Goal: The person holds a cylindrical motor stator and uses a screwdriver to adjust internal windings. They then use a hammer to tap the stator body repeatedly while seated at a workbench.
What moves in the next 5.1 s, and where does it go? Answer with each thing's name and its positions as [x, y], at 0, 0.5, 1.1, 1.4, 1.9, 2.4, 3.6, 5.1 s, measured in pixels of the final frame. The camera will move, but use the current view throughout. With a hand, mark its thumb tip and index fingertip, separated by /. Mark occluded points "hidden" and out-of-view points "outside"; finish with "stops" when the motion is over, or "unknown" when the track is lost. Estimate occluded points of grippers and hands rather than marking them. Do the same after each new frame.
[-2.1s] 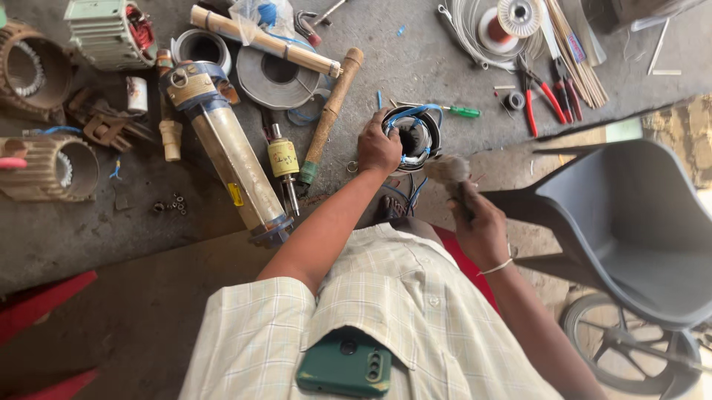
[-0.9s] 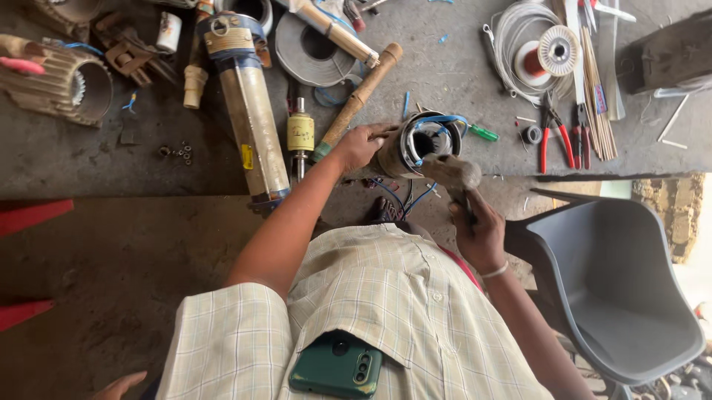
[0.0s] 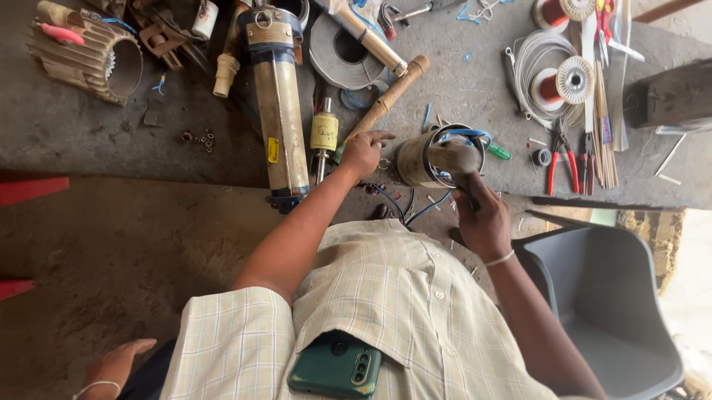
cylindrical motor stator with blue wires: [434, 158] [434, 158] [453, 151] [453, 151] [453, 151] [452, 150] [451, 150] [450, 161]
heavy steel hammer: [459, 170] [452, 169] [489, 115] [485, 110] [471, 111] [476, 100] [480, 93] [518, 166]
left hand: [380, 141]/[394, 133] [383, 139]/[390, 131] [423, 128]/[422, 124] [424, 128]/[420, 127] [420, 127]/[416, 127] [419, 128]/[415, 126] [419, 126]/[413, 125] [486, 145]/[470, 132]
right hand: [452, 192]/[464, 167] [457, 188]/[467, 166] [495, 134]/[494, 108] [490, 129]/[485, 108] [487, 123]/[480, 105] [488, 117]/[481, 93] [488, 117]/[480, 91] [524, 185]/[527, 164]

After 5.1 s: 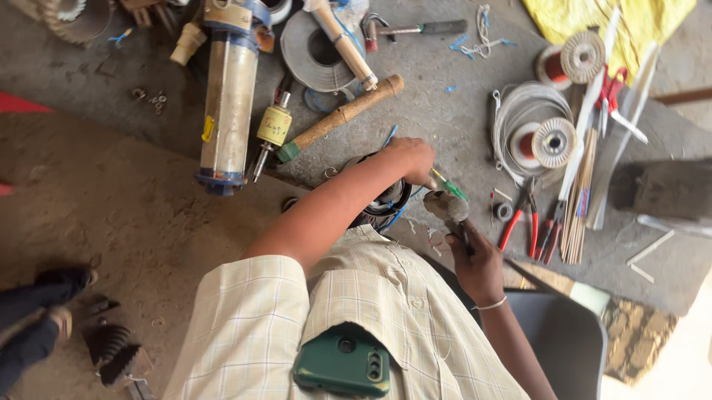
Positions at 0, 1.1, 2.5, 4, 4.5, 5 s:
cylindrical motor stator with blue wires: [384, 191] [385, 191] [384, 189] [360, 190] [355, 190] [363, 191]
heavy steel hammer: [452, 217] [437, 223] [441, 225] [359, 271] [351, 273] [375, 275]
left hand: [432, 185]/[424, 168] [425, 146]/[416, 133] [423, 150]/[403, 145] [361, 160]/[354, 149] [358, 160]/[348, 149] [404, 174]/[386, 159]
right hand: [451, 239]/[462, 218] [433, 245]/[445, 233] [432, 244]/[442, 231] [353, 286]/[359, 277] [345, 287]/[349, 279] [365, 288]/[378, 281]

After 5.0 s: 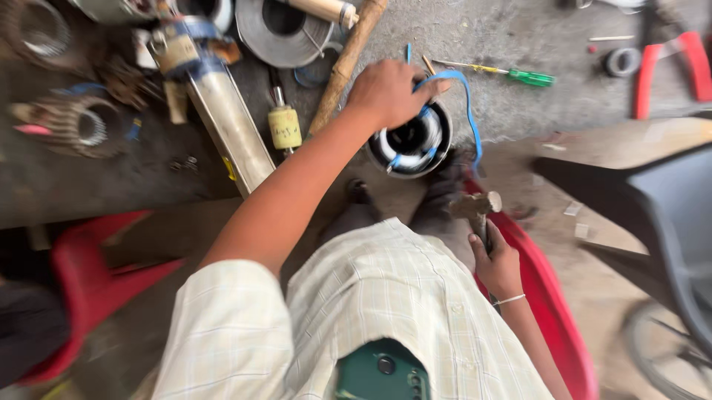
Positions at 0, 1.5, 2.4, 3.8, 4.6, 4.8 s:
cylindrical motor stator with blue wires: [409, 136] [427, 133] [435, 128] [405, 125] [403, 120] [399, 122]
heavy steel hammer: [477, 216] [495, 213] [453, 216] [390, 92] [381, 98] [369, 103]
left hand: [446, 88]/[418, 82] [479, 79]/[459, 78] [482, 76]/[462, 72] [432, 131]/[380, 108] [430, 130]/[389, 107] [424, 130]/[381, 105]
right hand: [471, 235]/[485, 220] [479, 231]/[486, 225] [446, 232]/[452, 215] [424, 101]/[412, 86] [414, 105]/[397, 90] [403, 101]/[380, 83]

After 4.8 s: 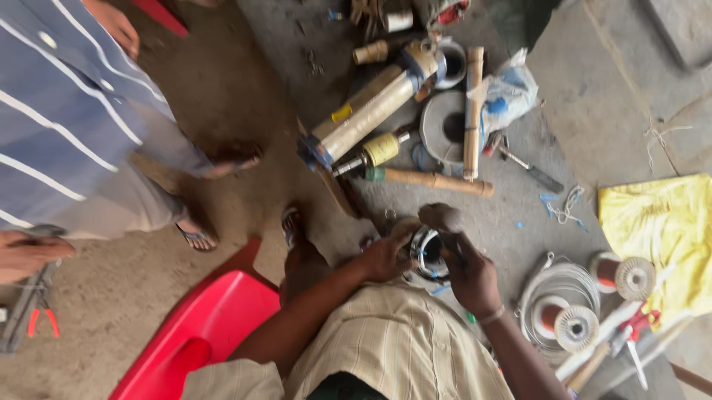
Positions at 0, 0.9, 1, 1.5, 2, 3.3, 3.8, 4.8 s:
heavy steel hammer: [445, 229] [479, 236] [491, 237] [508, 237] [503, 251] [485, 262] stops
rotor with yellow label and steel shaft: [380, 149] [380, 149] [380, 149] [380, 149] [380, 149] [380, 149] [374, 158] [407, 141]
left hand: [415, 266]/[416, 225] [409, 271]/[408, 224] [409, 271]/[408, 224] [391, 277]/[395, 234] [306, 254]/[307, 247] [326, 241]/[330, 232] [342, 174]/[338, 166] [400, 142]/[399, 131]
right hand: [448, 249]/[452, 228] [473, 259]/[483, 240] [482, 259]/[489, 243] [495, 258]/[513, 242] [500, 271]/[522, 259] [490, 336]/[516, 326] outside outside

